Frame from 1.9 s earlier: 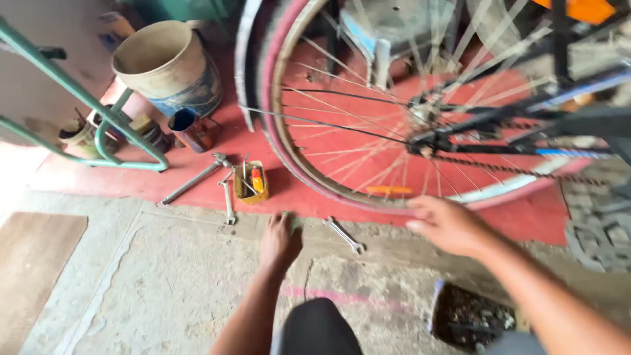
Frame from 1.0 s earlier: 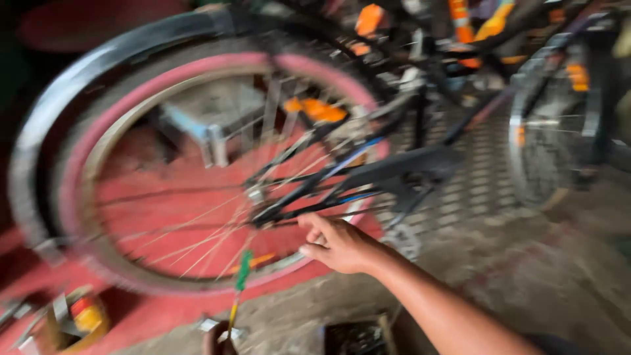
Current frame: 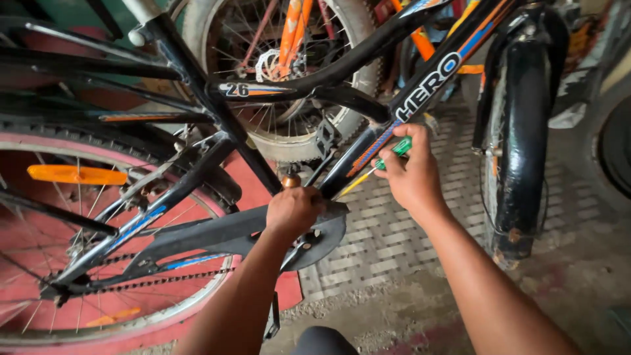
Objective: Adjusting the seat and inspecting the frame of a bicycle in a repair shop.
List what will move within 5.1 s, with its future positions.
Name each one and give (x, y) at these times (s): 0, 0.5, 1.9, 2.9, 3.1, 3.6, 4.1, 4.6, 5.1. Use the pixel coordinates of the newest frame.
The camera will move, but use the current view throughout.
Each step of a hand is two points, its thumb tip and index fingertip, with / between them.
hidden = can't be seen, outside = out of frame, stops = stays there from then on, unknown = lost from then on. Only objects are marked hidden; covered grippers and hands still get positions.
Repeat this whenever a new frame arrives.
green-handled screwdriver: (380, 165) (356, 161) (337, 170) (359, 154) (359, 144) (361, 140) (374, 140) (357, 140) (380, 142)
bicycle pedal with crank: (273, 318) (273, 318) hidden (273, 313) (272, 321) (363, 305) (373, 241) (344, 228) (301, 208)
left hand: (324, 206)/(318, 200) (319, 211)/(318, 199) (333, 214)/(326, 205) (284, 322)/(262, 319) (291, 335)/(279, 340) (377, 314)/(362, 322) (369, 240)/(372, 240) (229, 173)/(202, 149) (35, 29)/outside
right hand: (385, 153)/(396, 132) (370, 152)/(373, 132) (354, 172)/(350, 161) (377, 146)/(365, 131) (374, 137)/(363, 130) (374, 140)/(366, 131) (379, 145)/(379, 141) (371, 145)/(370, 141) (360, 146)/(359, 151)

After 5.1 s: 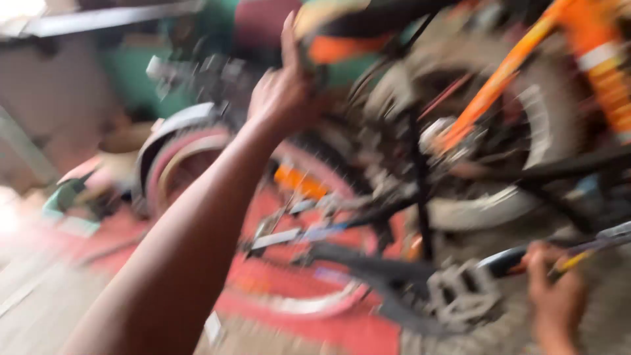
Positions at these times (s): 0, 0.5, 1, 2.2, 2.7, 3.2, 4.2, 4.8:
green-handled screwdriver: (570, 262) (427, 196) (275, 310) outside hidden hidden hidden hidden
silver open-ended wrench: (209, 335) (209, 335) (209, 335) (212, 349) (257, 301) (355, 234) (413, 122) (439, 123)
silver open-ended wrench: hidden hidden hidden hidden hidden (272, 241) hidden (325, 92)
left hand: (326, 94)/(296, 31) (335, 132)/(340, 84) unknown
right hand: (534, 255)/(530, 259) (417, 170)/(407, 173) (293, 324)/(295, 317) (221, 354)/(230, 349) (246, 286)/(259, 283) (343, 221)/(344, 225) (412, 123)/(422, 126) (434, 127)/(449, 101)

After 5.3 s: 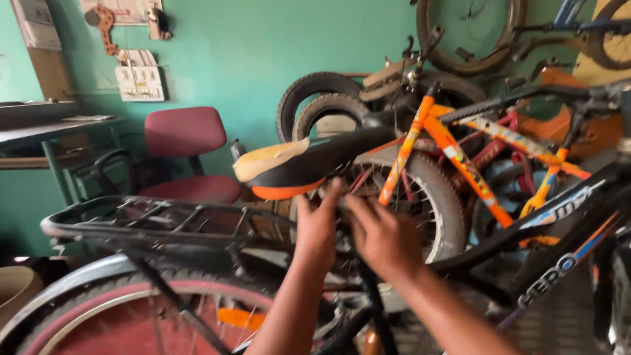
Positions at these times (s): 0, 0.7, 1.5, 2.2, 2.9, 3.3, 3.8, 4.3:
silver open-ended wrench: (347, 209) (354, 214) (367, 224) (365, 225) (378, 219) (381, 223) (385, 199) (377, 198)
left hand: (338, 184)/(321, 175) (335, 174)/(330, 174) (356, 229)/(355, 196) (347, 219)/(348, 205) (357, 218)/(351, 206) (360, 218)/(355, 210) (375, 205)/(360, 201) (340, 211)/(313, 188)
right hand: (354, 216)/(350, 196) (424, 206)/(400, 206) (423, 206)/(395, 203) (428, 210)/(400, 207) (440, 220)/(417, 208) (442, 205)/(424, 198) (453, 175)/(432, 172) (407, 200)/(401, 200)

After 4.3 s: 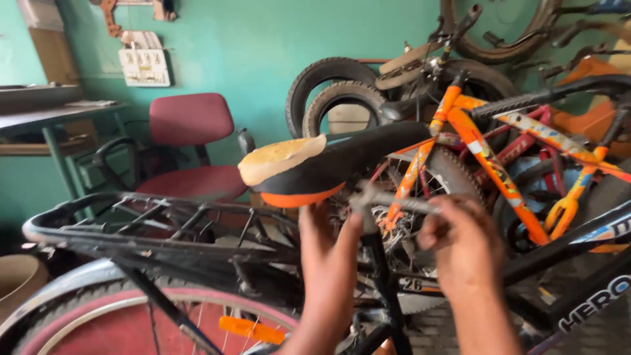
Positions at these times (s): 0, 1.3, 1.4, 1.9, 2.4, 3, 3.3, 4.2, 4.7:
silver open-ended wrench: (402, 203) (362, 207) (364, 211) (373, 216) (387, 198) (347, 228) (346, 227) (385, 183) (337, 236)
left hand: (358, 218)/(326, 188) (370, 190)/(361, 182) (375, 192)/(365, 181) (377, 197)/(360, 177) (362, 196)/(342, 172) (309, 178)/(317, 176) (323, 168)/(328, 174) (318, 157)/(316, 145) (337, 167)/(330, 149)
right hand: (440, 208)/(432, 207) (367, 220)/(360, 237) (368, 220)/(357, 229) (374, 228)/(371, 235) (397, 213)/(393, 194) (343, 224)/(327, 230) (341, 217)/(329, 226) (382, 198)/(379, 206) (339, 210)/(328, 211)

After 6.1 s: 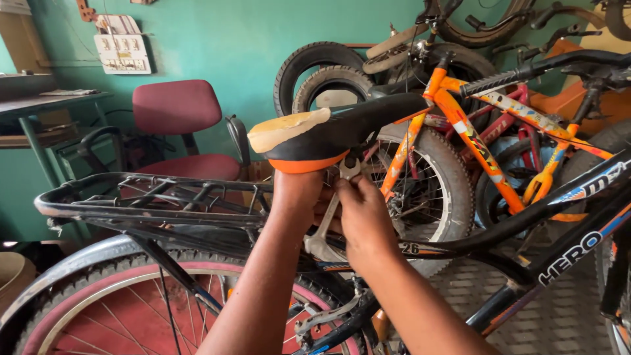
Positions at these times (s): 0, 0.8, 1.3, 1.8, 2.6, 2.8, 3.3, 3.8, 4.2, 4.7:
silver open-ended wrench: (332, 205) (346, 188) (370, 179) (374, 67) (385, 79) (382, 86) (381, 86) (384, 76) (272, 36) (239, 160)
black and orange torn bicycle saddle: (327, 134) (327, 134) (327, 134) (320, 142) (317, 142) (309, 141) (296, 137) (313, 139) (326, 141) (326, 141)
left hand: (332, 143)/(326, 129) (336, 150)/(332, 136) (338, 150)/(332, 133) (325, 146)/(322, 134) (297, 157)/(301, 143) (215, 145)/(238, 125) (215, 119)/(242, 115) (278, 117)/(250, 93) (271, 79)/(273, 78) (237, 137)/(259, 150)
right hand: (340, 180)/(329, 177) (349, 177)/(346, 180) (378, 177)/(381, 175) (361, 90)/(361, 102) (376, 91)/(374, 104) (375, 99)/(371, 110) (371, 95)/(370, 103) (367, 84)/(372, 93) (279, 50)/(269, 47) outside/(363, 16)

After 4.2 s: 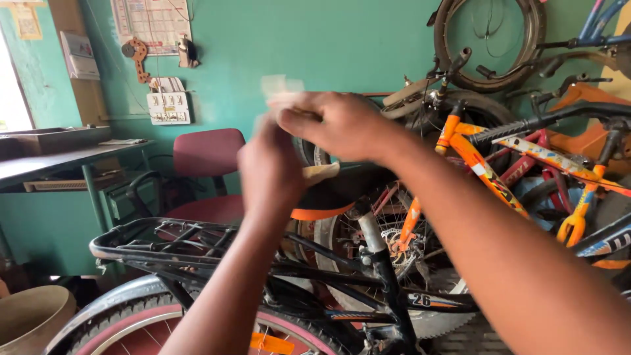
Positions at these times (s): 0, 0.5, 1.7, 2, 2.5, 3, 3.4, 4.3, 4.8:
silver open-ended wrench: (282, 97) (253, 201) (245, 181) (231, 183) (367, 227) (369, 186) (364, 193) (352, 185) (355, 187)
silver open-ended wrench: hidden (251, 164) (252, 169) (243, 172) (316, 221) hidden hidden hidden hidden
black and orange torn bicycle saddle: (337, 187) (337, 187) (332, 179) (318, 176) stops
left hand: (282, 131)/(284, 129) (251, 181)/(271, 192) (255, 179)/(274, 183) (255, 187)/(265, 177) (311, 218)/(313, 205) (328, 184)/(328, 179) (320, 181)/(332, 187) (321, 178)/(333, 191) (315, 176)/(328, 177)
right hand: (287, 109)/(280, 104) (368, 22)/(368, 71) (449, 160)/(408, 151) (402, 180)/(397, 189) (379, 235)/(375, 233) (384, 179)/(383, 174) (375, 186)/(377, 182) (360, 177)/(365, 172) (349, 171)/(360, 168)

